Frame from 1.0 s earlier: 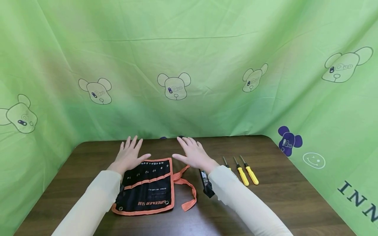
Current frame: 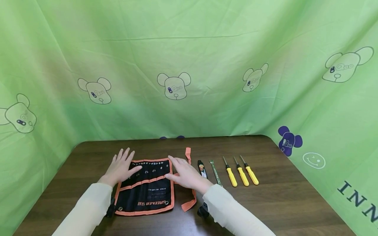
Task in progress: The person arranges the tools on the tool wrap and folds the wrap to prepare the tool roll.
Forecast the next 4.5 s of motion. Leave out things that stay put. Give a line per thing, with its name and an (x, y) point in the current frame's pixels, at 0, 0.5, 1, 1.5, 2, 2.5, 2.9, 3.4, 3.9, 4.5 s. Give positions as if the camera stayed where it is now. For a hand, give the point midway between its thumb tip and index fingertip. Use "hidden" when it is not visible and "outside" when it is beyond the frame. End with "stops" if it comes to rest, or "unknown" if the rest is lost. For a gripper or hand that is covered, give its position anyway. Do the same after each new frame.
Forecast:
left hand: (147, 159) (143, 165) (141, 169) (140, 170) (140, 172) (137, 176) (135, 178) (134, 183) (133, 187) (137, 188)

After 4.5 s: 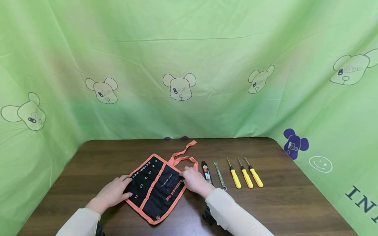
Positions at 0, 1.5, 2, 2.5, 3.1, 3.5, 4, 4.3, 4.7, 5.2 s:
left hand: (142, 187) (151, 187) stops
right hand: (192, 177) (187, 181) (189, 181) (189, 181) (189, 179) (195, 171) (204, 167) (209, 167) (213, 169) (215, 172)

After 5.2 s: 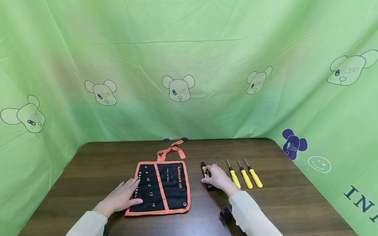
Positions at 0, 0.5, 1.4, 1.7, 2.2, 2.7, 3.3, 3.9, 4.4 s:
black voltage tester pen: (207, 176) (207, 176) (205, 170) (202, 171) (196, 173) (187, 180) (183, 192) (183, 200) (180, 201)
right hand: (214, 173) (215, 174) (215, 172) (212, 171) (205, 174) (199, 181) (196, 192) (194, 200) (191, 200)

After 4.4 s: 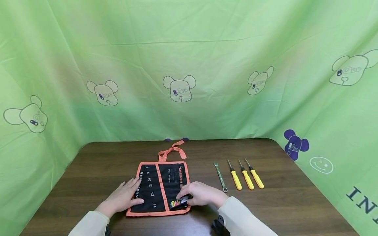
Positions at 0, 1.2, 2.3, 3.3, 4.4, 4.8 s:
black voltage tester pen: (181, 202) (171, 203) (169, 204) (165, 205) (171, 204) (171, 204)
right hand: (192, 201) (184, 202) (184, 204) (181, 202) (203, 172) (213, 171)

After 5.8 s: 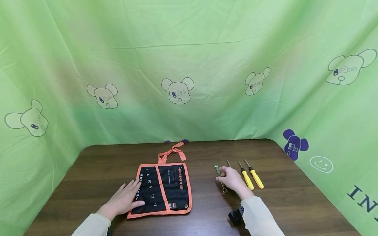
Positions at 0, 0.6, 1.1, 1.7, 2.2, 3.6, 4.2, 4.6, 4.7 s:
silver combination wrench: (221, 178) (219, 178) (216, 176) (211, 171) (203, 172) (186, 190) (181, 194) (174, 195) (172, 195)
right hand: (228, 174) (230, 180) (228, 180) (222, 175) (216, 176) (201, 192) (194, 194) (186, 195) (183, 195)

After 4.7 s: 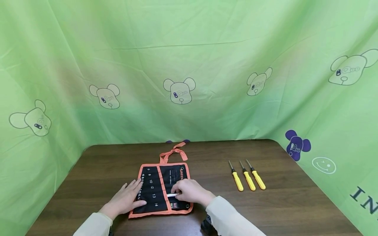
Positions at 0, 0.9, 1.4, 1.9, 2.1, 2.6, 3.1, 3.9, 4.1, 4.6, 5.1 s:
silver combination wrench: (174, 195) (171, 196) (171, 197) (168, 197) (166, 196) (164, 196) (169, 196) stops
right hand: (184, 195) (181, 194) (194, 195) (189, 195) (186, 195) (181, 196) (181, 192) (190, 172) (194, 168) (205, 162) (218, 162)

